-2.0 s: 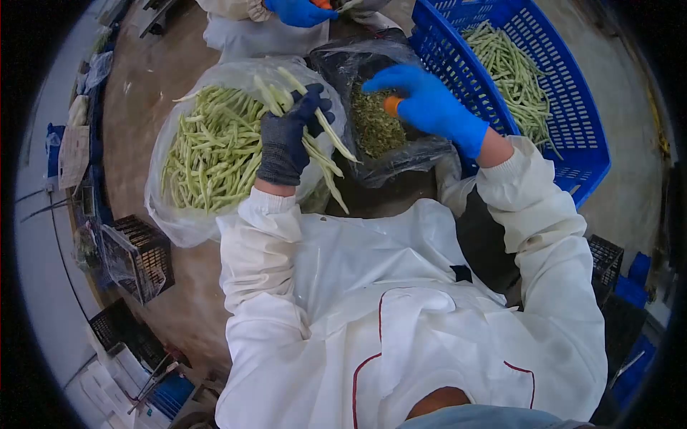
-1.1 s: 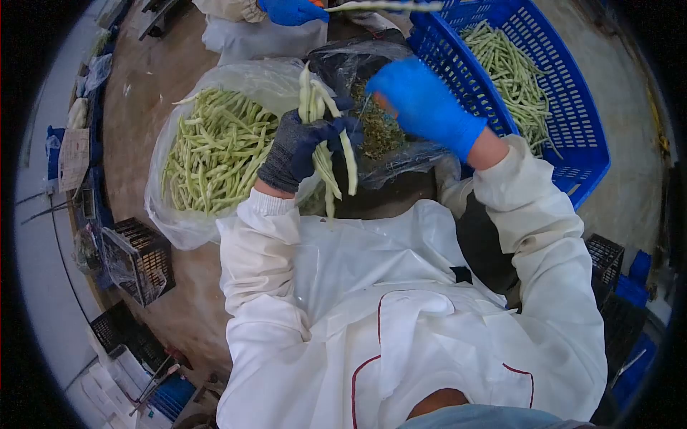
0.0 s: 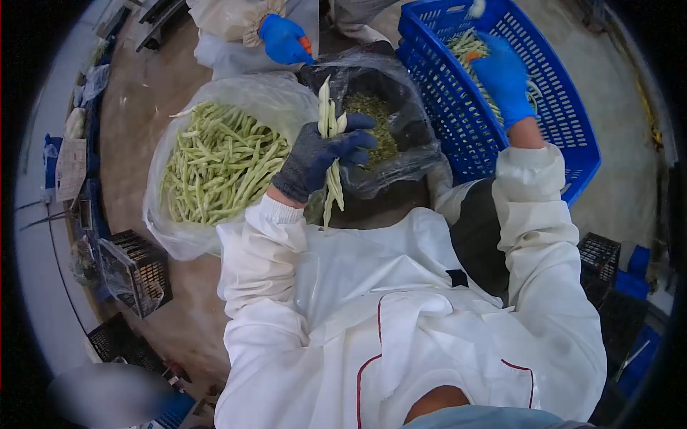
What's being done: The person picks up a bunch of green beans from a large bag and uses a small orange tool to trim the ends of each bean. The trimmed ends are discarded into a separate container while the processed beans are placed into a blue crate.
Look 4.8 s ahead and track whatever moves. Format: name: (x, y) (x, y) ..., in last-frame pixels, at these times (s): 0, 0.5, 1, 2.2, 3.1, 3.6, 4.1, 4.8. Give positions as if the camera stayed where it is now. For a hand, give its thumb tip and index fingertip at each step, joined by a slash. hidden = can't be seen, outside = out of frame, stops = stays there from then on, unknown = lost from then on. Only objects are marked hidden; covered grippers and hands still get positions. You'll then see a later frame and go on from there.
bunch of green beans: (331, 145) (343, 135) (331, 124) (259, 128) (205, 133) (323, 121) (281, 121) (232, 124)
small orange trimming tool: (472, 58) (380, 131) (375, 111) (374, 133) (387, 107) (382, 119) (373, 121) (392, 103)
left hand: (358, 138)/(366, 125) (370, 141)/(366, 135) (349, 124)/(344, 107) (236, 98)/(251, 79) (220, 97)/(218, 79) (342, 130)/(331, 117) (292, 119)/(298, 84) (233, 116)/(238, 98)
right hand: (470, 52)/(476, 39) (379, 130)/(369, 124) (374, 112)/(358, 114) (376, 129)/(373, 121) (384, 105)/(377, 97) (382, 115)/(365, 100) (371, 121)/(361, 116) (392, 106)/(378, 92)

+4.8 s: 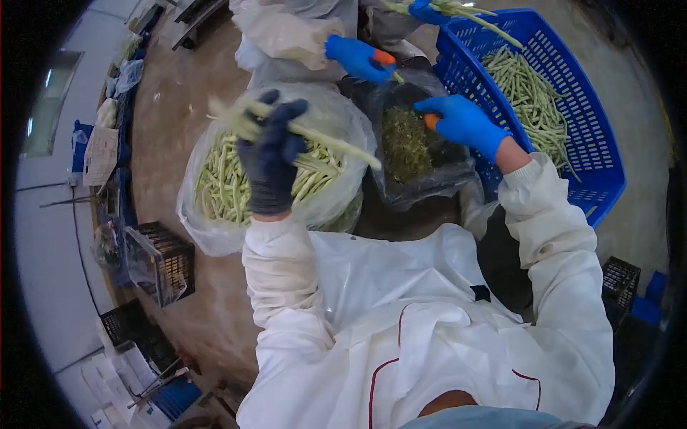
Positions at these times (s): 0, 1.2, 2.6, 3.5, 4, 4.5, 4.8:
bunch of green beans: (281, 131) (305, 135) (309, 142) (324, 139) (333, 143) (258, 142) (311, 136)
small orange trimming tool: (432, 121) (424, 130) (405, 166) (406, 158) (395, 147) (428, 173) (398, 161)
left hand: (283, 123)/(289, 106) (327, 130)/(329, 108) (293, 120)/(308, 96) (340, 121)/(352, 105) (344, 121)/(355, 111) (225, 127)/(231, 101) (301, 108)/(312, 90)
right hand: (432, 124)/(418, 109) (421, 131)/(415, 126) (409, 161)/(395, 157) (402, 155)/(385, 139) (401, 151)/(372, 144) (432, 179)/(409, 176) (392, 161)/(376, 122)

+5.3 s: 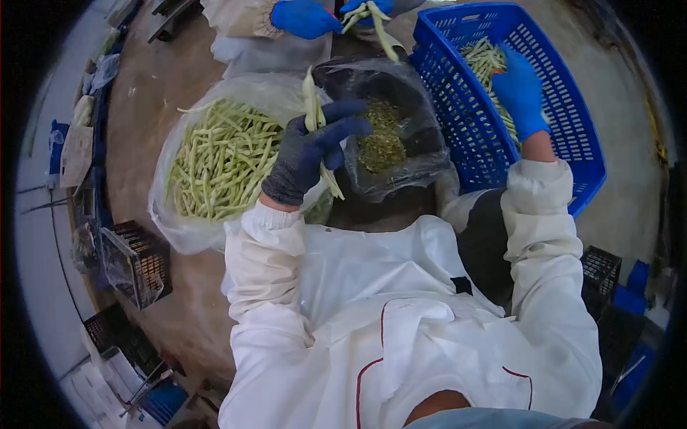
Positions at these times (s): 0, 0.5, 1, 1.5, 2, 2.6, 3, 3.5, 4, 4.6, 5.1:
bunch of green beans: (318, 131) (340, 138) (318, 128) (270, 133) (283, 128) (318, 143) (337, 152) (341, 147) (356, 138) (252, 126) (302, 123)
small orange trimming tool: (497, 72) (392, 136) (383, 109) (370, 145) (364, 142) (385, 111) (385, 117) (538, 62) (406, 128) (372, 149) (343, 169)
left hand: (348, 124)/(359, 113) (366, 136)/(372, 128) (345, 115)/(342, 105) (240, 103)/(257, 78) (282, 101)/(288, 94) (338, 130)/(345, 117) (361, 148)/(369, 138) (370, 153)/(377, 147) (374, 146)/(378, 132) (226, 102)/(240, 81) (292, 102)/(293, 79)
right hand: (495, 71)/(497, 49) (397, 129)/(382, 118) (381, 113)/(367, 125) (367, 152)/(348, 143) (357, 143)/(347, 137) (383, 114)/(372, 100) (377, 117)/(360, 102) (539, 57)/(543, 49) (403, 121)/(384, 111) (401, 151)/(395, 144) (332, 173)/(319, 172)

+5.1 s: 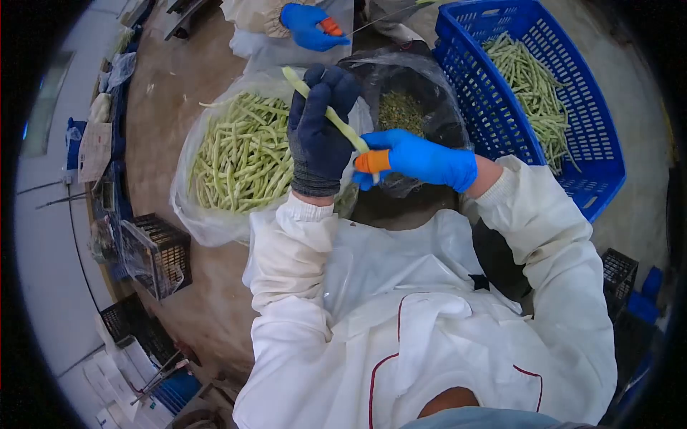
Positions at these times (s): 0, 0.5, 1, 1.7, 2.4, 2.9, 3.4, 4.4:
bunch of green beans: (331, 116) (392, 90) (375, 78) (381, 106) (384, 107) (383, 103) (360, 82) (328, 105)
small orange trimming tool: (371, 162) (425, 102) (435, 96) (400, 115) (401, 115) (412, 107) (428, 103) (413, 121)
left hand: (320, 95)/(320, 72) (264, 105)/(262, 88) (328, 94)/(333, 76) (373, 118)/(371, 94) (361, 115)/(365, 95) (347, 110)/(351, 91) (301, 98)/(305, 85) (306, 97)/(309, 78)
right hand: (361, 166)/(347, 165) (419, 100)/(417, 87) (428, 95)/(418, 75) (398, 110)/(392, 100) (394, 113)/(385, 97) (411, 108)/(408, 97) (430, 107)/(415, 96) (415, 124)/(415, 123)

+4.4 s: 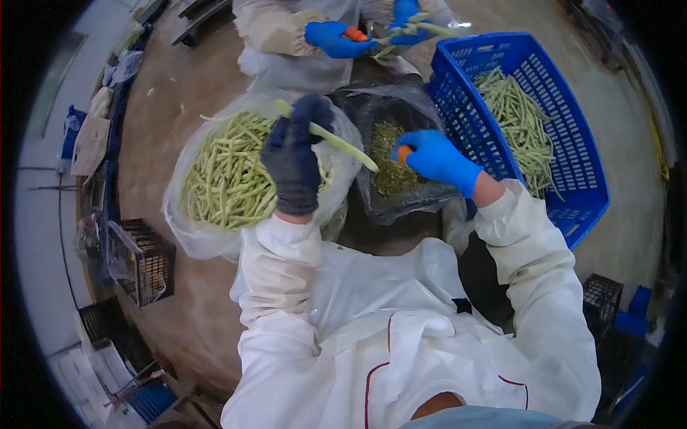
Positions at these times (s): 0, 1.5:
small orange trimming tool: (404, 153) (548, 108)
left hand: (307, 124)/(312, 106) (302, 196)/(282, 169)
right hand: (405, 156)/(405, 155) (545, 100)/(553, 88)

